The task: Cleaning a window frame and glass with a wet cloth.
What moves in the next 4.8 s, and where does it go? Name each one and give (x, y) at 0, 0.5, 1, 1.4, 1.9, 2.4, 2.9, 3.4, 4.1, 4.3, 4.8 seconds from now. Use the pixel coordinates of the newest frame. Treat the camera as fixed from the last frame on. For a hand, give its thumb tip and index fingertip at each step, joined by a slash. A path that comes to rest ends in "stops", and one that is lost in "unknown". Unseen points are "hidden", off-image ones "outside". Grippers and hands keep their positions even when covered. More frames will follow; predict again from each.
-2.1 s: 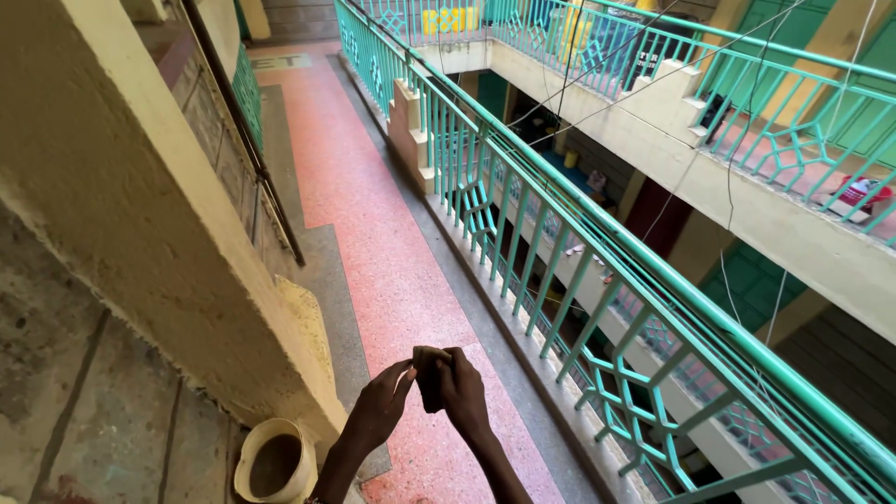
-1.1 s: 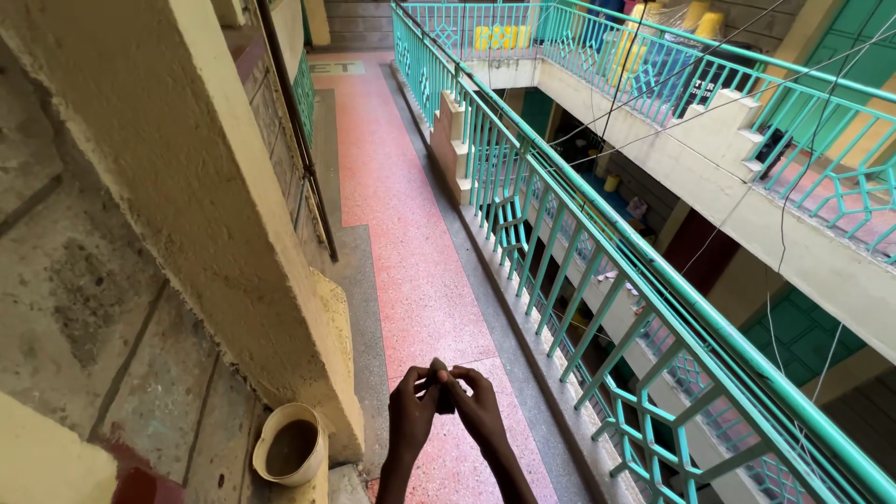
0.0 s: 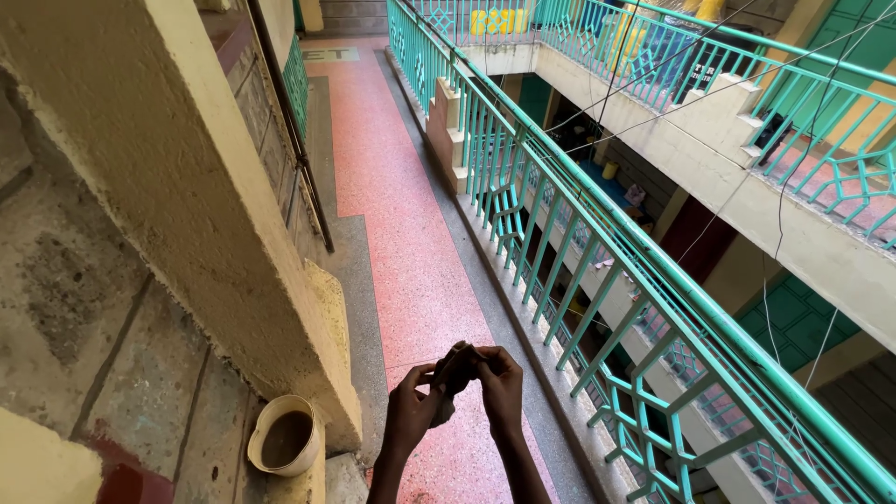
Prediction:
brown wet cloth: (454, 374) (454, 386) (451, 375) (452, 402) (448, 376) (470, 399) (468, 395) (474, 382) (467, 376) (478, 387) (460, 388)
left hand: (443, 384)/(437, 368) (430, 375)/(441, 388) (433, 380)/(417, 364) (432, 381)/(440, 399) (451, 385)/(453, 377) (465, 433)/(466, 432) (451, 442)/(454, 447) (440, 393)/(444, 405) (458, 364)/(471, 364) (469, 369)/(478, 371) (434, 354)/(464, 365)
right hand: (475, 358)/(472, 352) (487, 347)/(483, 342) (467, 343)/(463, 337) (463, 348)/(457, 342) (461, 346)/(454, 341) (485, 331)/(479, 322) (490, 331)/(483, 321) (489, 336)/(493, 332) (479, 345)/(489, 344) (495, 339)/(504, 338) (472, 391)/(470, 377)

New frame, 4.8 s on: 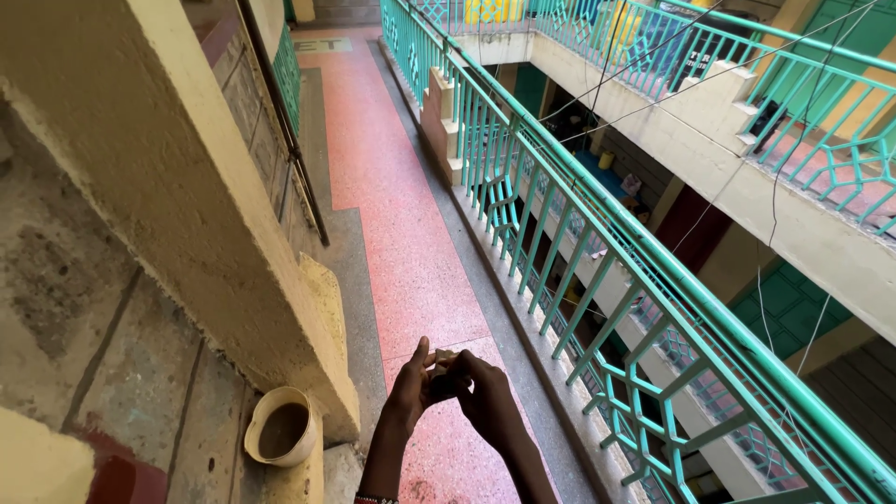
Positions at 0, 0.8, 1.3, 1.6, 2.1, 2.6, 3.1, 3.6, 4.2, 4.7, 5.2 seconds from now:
brown wet cloth: (447, 378) (456, 362) (463, 371) (466, 380) (469, 370) (455, 374) (448, 362) (464, 367) (466, 372) (466, 379) (462, 379)
left hand: (423, 342)/(453, 355) (447, 350)/(456, 342) (452, 370)/(462, 360) (451, 384)/(462, 375) (450, 364)/(437, 364) (442, 338)/(446, 345) (437, 344)/(439, 342) (442, 351)/(444, 346) (451, 358)/(446, 335) (446, 359)/(441, 354) (447, 354)/(443, 353)
right hand: (457, 383)/(455, 368) (485, 349)/(446, 379) (477, 340)/(456, 336) (491, 338)/(472, 337) (491, 332)/(473, 324) (479, 339)/(465, 324) (466, 348)/(463, 351) (479, 345)/(487, 327) (475, 362)/(476, 333) (478, 354)/(477, 330) (471, 359)/(471, 339)

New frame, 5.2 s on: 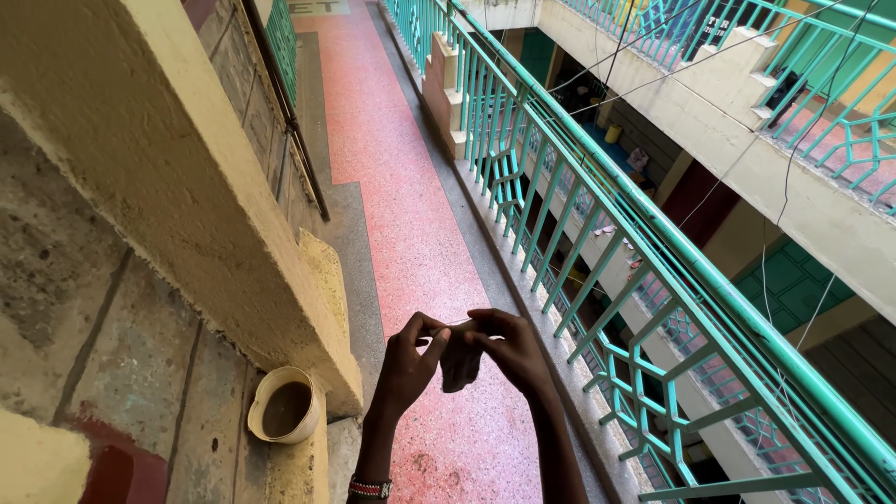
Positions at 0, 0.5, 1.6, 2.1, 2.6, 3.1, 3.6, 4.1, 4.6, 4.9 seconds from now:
brown wet cloth: (461, 356) (456, 349) (454, 352) (449, 337) (442, 353) (412, 363) (344, 404) (297, 423) (282, 386) (278, 383)
left hand: (446, 331)/(441, 330) (444, 330)/(441, 327) (463, 372)/(460, 378) (455, 375)/(454, 373) (434, 352)/(447, 351) (382, 349)/(417, 349) (344, 398)/(358, 393) (287, 422)/(304, 416) (286, 387)/(293, 385) (282, 384)/(287, 385)
right hand: (469, 336)/(468, 316) (467, 341)/(472, 332) (459, 327)/(453, 319) (457, 305)/(454, 296) (451, 342)/(441, 326) (432, 368)/(412, 353) (372, 414)/(353, 404) (314, 416)/(311, 400) (292, 386)/(294, 372) (287, 383)/(285, 370)

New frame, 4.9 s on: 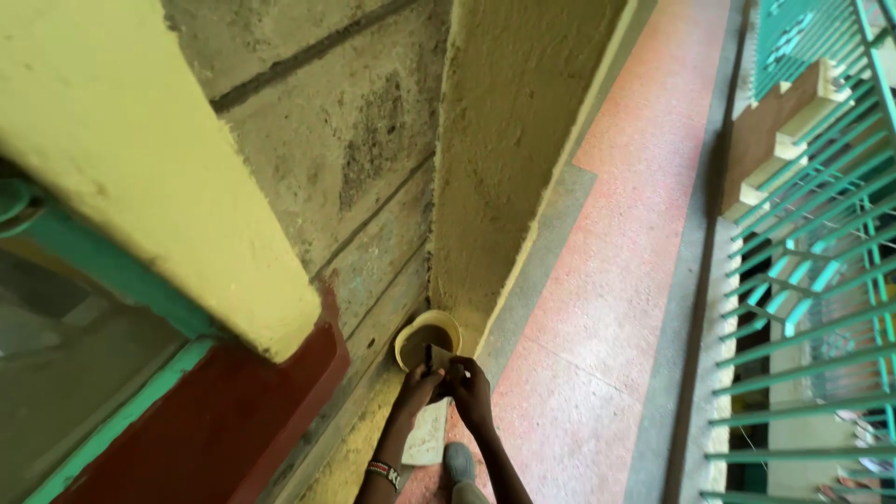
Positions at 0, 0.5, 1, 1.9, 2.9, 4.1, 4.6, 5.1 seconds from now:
brown wet cloth: (440, 368) (432, 337) (434, 328) hidden hidden hidden hidden hidden
small cream plastic bucket: (427, 344) (427, 344) (427, 344) (436, 341) (455, 356) (506, 377) (490, 375) (432, 400)
left hand: (442, 370)/(443, 371) (436, 340)/(432, 336) (434, 326)/(414, 320) (428, 327)/(418, 301) (434, 356)/(424, 322) (487, 368)/(473, 341) (458, 363)/(456, 349) (391, 412)/(383, 399)
right hand: (450, 378)/(453, 362) (441, 337)/(438, 335) (432, 353)/(433, 325) (447, 315)/(454, 293) (486, 351)/(490, 347) (562, 392)/(565, 379) (540, 382)/(545, 367) (475, 396)/(469, 379)

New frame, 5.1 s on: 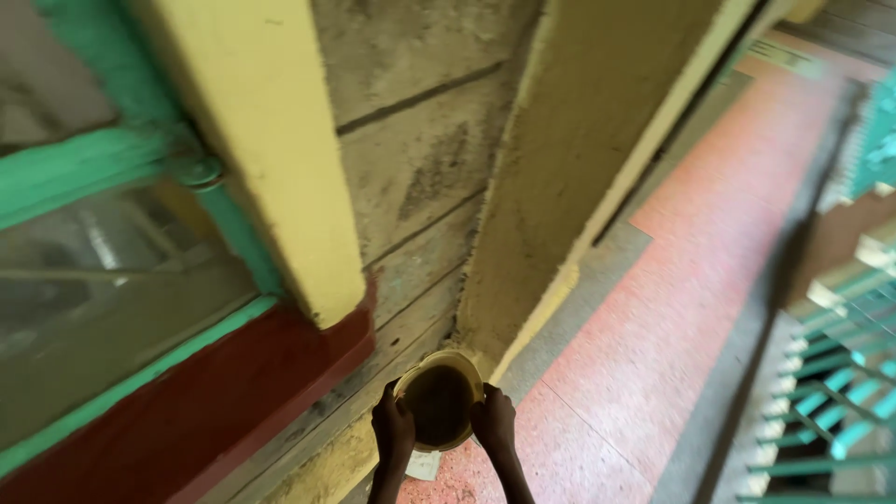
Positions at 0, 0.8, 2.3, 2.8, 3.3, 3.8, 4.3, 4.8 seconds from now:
small cream plastic bucket: (440, 400) outside outside hidden hidden hidden hidden hidden
left hand: (401, 394)/(397, 380) outside outside outside unknown
right hand: (480, 401)/(478, 385) (369, 503)/(355, 490) outside outside outside unknown

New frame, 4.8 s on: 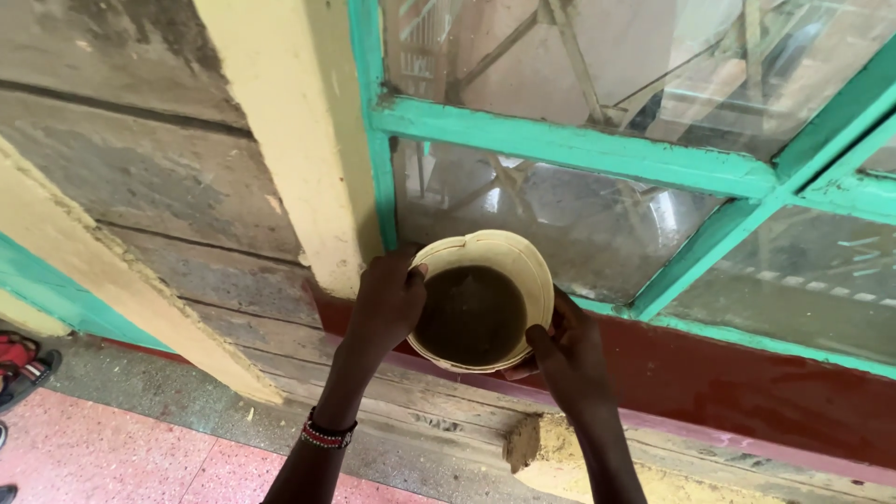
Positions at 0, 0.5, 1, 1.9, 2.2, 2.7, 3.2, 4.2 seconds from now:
brown wet cloth: hidden hidden hidden (485, 286) (490, 292) (496, 227) (478, 288) (489, 224)
small cream plastic bucket: (476, 302) (489, 267) (483, 226) (451, 168) stops
left hand: (421, 268)/(422, 255) (430, 253)/(430, 247) (439, 237)/(444, 215) (458, 297)/(466, 284) (462, 312)/(461, 312) (499, 268)/(492, 201) (447, 318)/(442, 315) (490, 282)/(504, 211)
right hand: (530, 325)/(531, 278) (532, 304)/(531, 265) (525, 294)/(533, 253) (495, 335)/(491, 312) (480, 300)/(469, 285) (519, 236)/(481, 209) (493, 287)/(479, 286) (501, 196)/(488, 201)

